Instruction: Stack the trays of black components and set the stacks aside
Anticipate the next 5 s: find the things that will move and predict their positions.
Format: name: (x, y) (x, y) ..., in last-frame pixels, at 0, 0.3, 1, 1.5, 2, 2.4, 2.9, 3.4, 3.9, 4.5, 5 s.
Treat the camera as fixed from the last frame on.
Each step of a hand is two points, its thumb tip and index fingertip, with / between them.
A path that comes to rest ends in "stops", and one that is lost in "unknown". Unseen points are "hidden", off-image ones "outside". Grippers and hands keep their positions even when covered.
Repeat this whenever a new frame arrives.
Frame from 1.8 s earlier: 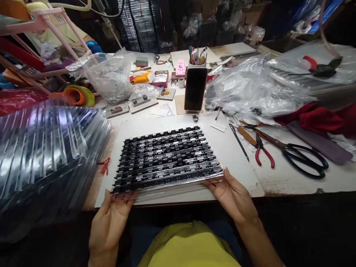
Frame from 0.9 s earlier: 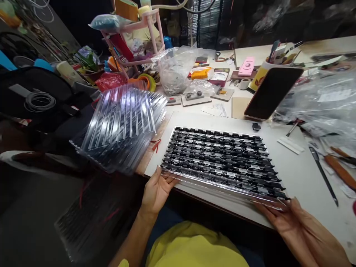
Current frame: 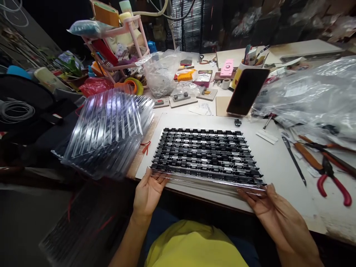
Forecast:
clear ribbed plastic tray: (206, 156) (204, 156) (205, 155) (207, 155) (208, 154) (211, 154) (212, 153) (201, 165) (200, 172) (212, 173) (209, 172)
left hand: (151, 168)/(156, 164) (151, 169)/(156, 165) (150, 172)/(154, 163) (152, 171)/(156, 165) (149, 169)/(153, 157) (148, 166)/(155, 161) (150, 162)/(156, 161) (149, 159)/(149, 150) (168, 188)/(163, 169) (190, 139)/(193, 129) (158, 156)/(157, 146)
right hand: (264, 181)/(262, 185) (268, 182)/(258, 182) (280, 185)/(259, 186) (280, 185)/(259, 182) (289, 187)/(264, 184) (289, 186)/(268, 185) (285, 185)/(269, 184) (225, 225)/(212, 234) (253, 166)/(243, 162) (209, 245)/(195, 223) (265, 167)/(258, 159)

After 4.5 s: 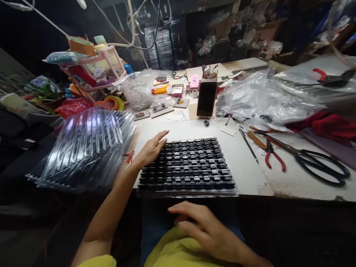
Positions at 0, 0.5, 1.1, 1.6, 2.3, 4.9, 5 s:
clear ribbed plastic tray: (187, 166) (182, 166) (183, 163) (185, 161) (188, 159) (170, 164) (170, 164)
clear ribbed plastic tray: (86, 141) (86, 141) (86, 141) (86, 141) (86, 141) (150, 142) (168, 146)
left hand: (166, 141)/(168, 133) (140, 161)/(139, 153) (141, 156)/(142, 148) unknown
right hand: (184, 221)/(173, 209) (223, 153)/(222, 149) (224, 153)/(222, 147) (239, 154)/(232, 145) (245, 157)/(235, 145) (203, 150)/(204, 142) (212, 146)/(212, 136)

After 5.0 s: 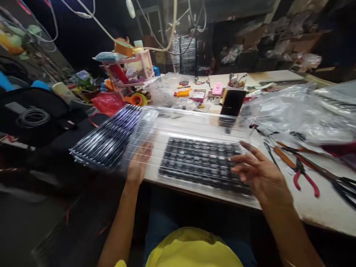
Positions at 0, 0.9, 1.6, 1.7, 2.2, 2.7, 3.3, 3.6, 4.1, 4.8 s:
clear ribbed plastic tray: (186, 147) (203, 164) (205, 165) (203, 163) (204, 163) (206, 162) (205, 162) (207, 160) (205, 162) (208, 161)
left hand: (145, 149)/(148, 141) (170, 155)/(169, 146) (164, 154)/(165, 147) (164, 158)/(164, 150) (168, 159)/(172, 152) (169, 158)/(176, 155) (181, 150)/(187, 147) (183, 150)/(190, 145) (189, 153)/(192, 147) (193, 158)/(189, 149)
right hand: (241, 153)/(239, 145) (232, 157)/(230, 149) (237, 155)/(238, 147) (239, 161)/(237, 153) (235, 163)/(233, 153) (236, 165)/(233, 154) (236, 166)/(231, 155) (240, 166)/(235, 154) (236, 166)/(233, 155) (245, 162)/(242, 149)

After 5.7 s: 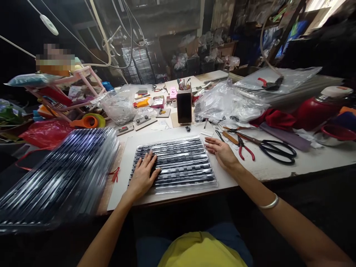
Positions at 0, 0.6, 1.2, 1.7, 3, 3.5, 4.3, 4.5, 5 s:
clear ribbed plastic tray: (172, 165) (172, 165) (172, 165) (172, 167) (170, 157) (171, 169) (168, 166) stops
clear ribbed plastic tray: (172, 163) (172, 159) (172, 163) (171, 165) (170, 157) (171, 172) hidden hidden hidden
left hand: (157, 167)/(156, 154) (134, 170)/(135, 160) (132, 168)/(134, 159) (135, 166)/(137, 157) (112, 167)/(120, 167) (136, 164)/(139, 156) (150, 168)/(153, 166) (147, 175)/(150, 174) (148, 171)/(153, 170)
right hand: (207, 143)/(203, 138) (200, 152)/(194, 151) (214, 140)/(209, 134) (193, 150)/(191, 142) (216, 150)/(212, 146) (198, 151)/(197, 145) (166, 164)/(166, 167) (169, 169)/(166, 167) (167, 167)/(163, 169)

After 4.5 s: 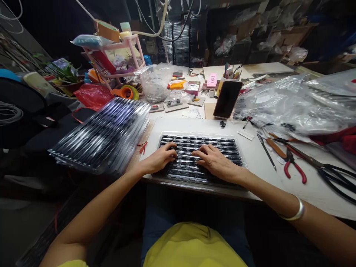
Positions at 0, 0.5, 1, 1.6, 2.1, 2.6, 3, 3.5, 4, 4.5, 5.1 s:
clear ribbed plastic tray: (199, 157) (199, 157) (199, 157) (199, 157) (199, 157) (199, 157) (199, 157) (201, 158) (203, 139) (107, 116) (111, 128)
left hand: (175, 158)/(177, 159) (176, 155)/(180, 156) (182, 154)/(184, 145) (187, 158)/(185, 142) (188, 159)/(183, 141) (188, 160)/(183, 141) (176, 152)/(176, 141) (158, 159)/(161, 150) (146, 151)/(150, 145) (127, 148)/(130, 144) (117, 152)/(130, 145)
right hand: (198, 159)/(194, 157) (196, 157)/(190, 157) (195, 158)/(187, 158) (188, 154)/(188, 139) (185, 138)/(187, 132) (225, 149)/(221, 138) (222, 161)/(218, 150) (238, 157)/(238, 150) (255, 149)/(256, 130) (262, 155)/(259, 150) (209, 158)/(207, 161)

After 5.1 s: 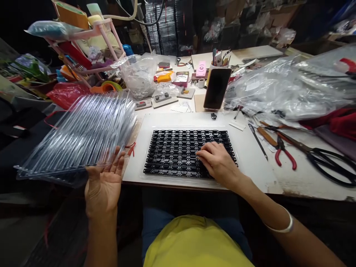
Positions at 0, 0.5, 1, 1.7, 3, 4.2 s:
small black component: (197, 154) (188, 160) (188, 210) (194, 183) hidden hidden
left hand: (91, 163)/(110, 150) (162, 184)/(164, 170) (186, 216)/(192, 210) (189, 199)/(189, 173) (182, 165)/(187, 156) (193, 155)/(193, 158)
right hand: (199, 155)/(197, 157) (191, 161)/(190, 165) (187, 207)/(190, 219) (197, 182)/(193, 182) (223, 128)/(221, 130) (262, 148)/(256, 150)

